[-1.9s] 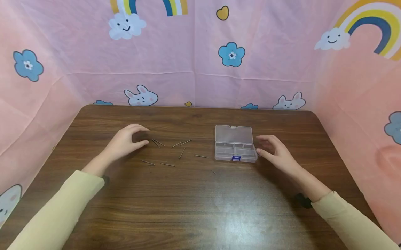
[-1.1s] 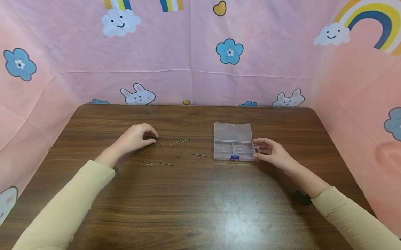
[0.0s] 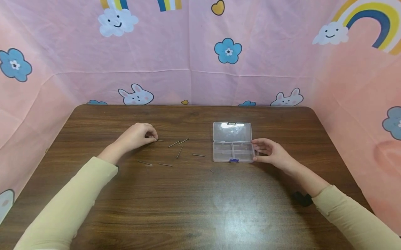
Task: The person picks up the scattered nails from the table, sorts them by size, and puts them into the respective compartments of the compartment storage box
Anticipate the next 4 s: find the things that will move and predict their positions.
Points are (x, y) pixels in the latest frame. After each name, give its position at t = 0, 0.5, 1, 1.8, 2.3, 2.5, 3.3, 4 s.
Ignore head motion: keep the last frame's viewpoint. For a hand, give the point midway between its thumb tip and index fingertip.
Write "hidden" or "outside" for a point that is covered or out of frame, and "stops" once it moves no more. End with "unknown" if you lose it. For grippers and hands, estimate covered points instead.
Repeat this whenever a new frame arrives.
thin metal nail: (159, 140) (163, 139) (177, 138) (206, 140) (219, 142) (224, 144) (224, 148) (222, 148)
left hand: (149, 139) (154, 140) (167, 139) (195, 141) (210, 142) (214, 143) (215, 146) (194, 136)

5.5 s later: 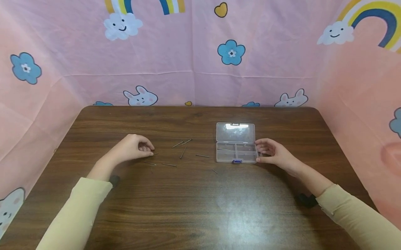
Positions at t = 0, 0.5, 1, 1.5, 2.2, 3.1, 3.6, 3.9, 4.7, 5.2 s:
thin metal nail: (152, 154) (153, 153) (157, 149) (175, 140) (204, 136) (225, 144) (225, 148) (225, 148) hidden hidden
left hand: (147, 152) (145, 154) (149, 149) (166, 140) (194, 136) (217, 143) (218, 146) (217, 146) (202, 147) (197, 154)

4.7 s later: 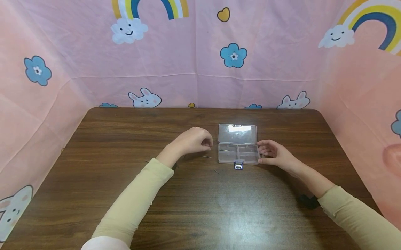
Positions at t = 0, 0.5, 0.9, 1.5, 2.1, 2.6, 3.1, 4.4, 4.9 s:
thin metal nail: (205, 156) (205, 156) (205, 156) (205, 153) (212, 144) (224, 145) (228, 148) hidden hidden
left hand: (204, 148) (199, 155) (197, 156) (196, 152) (203, 144) (215, 144) (221, 147) (207, 142) (192, 140)

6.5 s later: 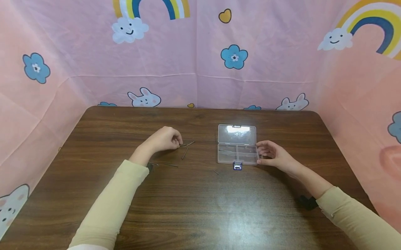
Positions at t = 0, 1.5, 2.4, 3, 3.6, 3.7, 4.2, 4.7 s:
thin metal nail: (182, 145) (216, 141) (228, 147) (228, 150) hidden hidden hidden hidden
left hand: (173, 144) (206, 139) (220, 146) (221, 147) (211, 141) (209, 140) (195, 137) (187, 140)

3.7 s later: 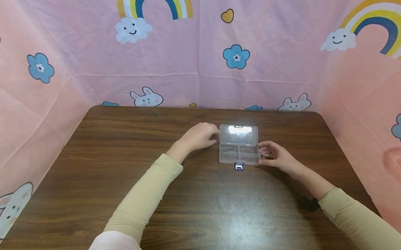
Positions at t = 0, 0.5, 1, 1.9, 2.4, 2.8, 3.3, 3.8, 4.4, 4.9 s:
thin metal nail: hidden hidden (192, 142) (191, 142) (191, 143) (192, 141) (203, 137) (220, 140) (230, 145) (230, 148)
left hand: (210, 140) (197, 137) (188, 139) (184, 143) (182, 142) (183, 141) (194, 137) (210, 140) (222, 145) (222, 147)

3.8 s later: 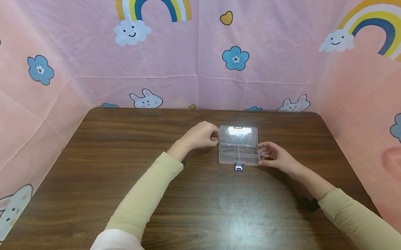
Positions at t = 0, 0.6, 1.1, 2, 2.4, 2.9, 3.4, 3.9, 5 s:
thin metal nail: (219, 141) (230, 146) (230, 149) hidden hidden hidden hidden hidden hidden
left hand: (210, 141) (221, 146) (222, 148) (216, 146) (205, 143) (192, 144) (183, 149) (182, 151) (181, 151)

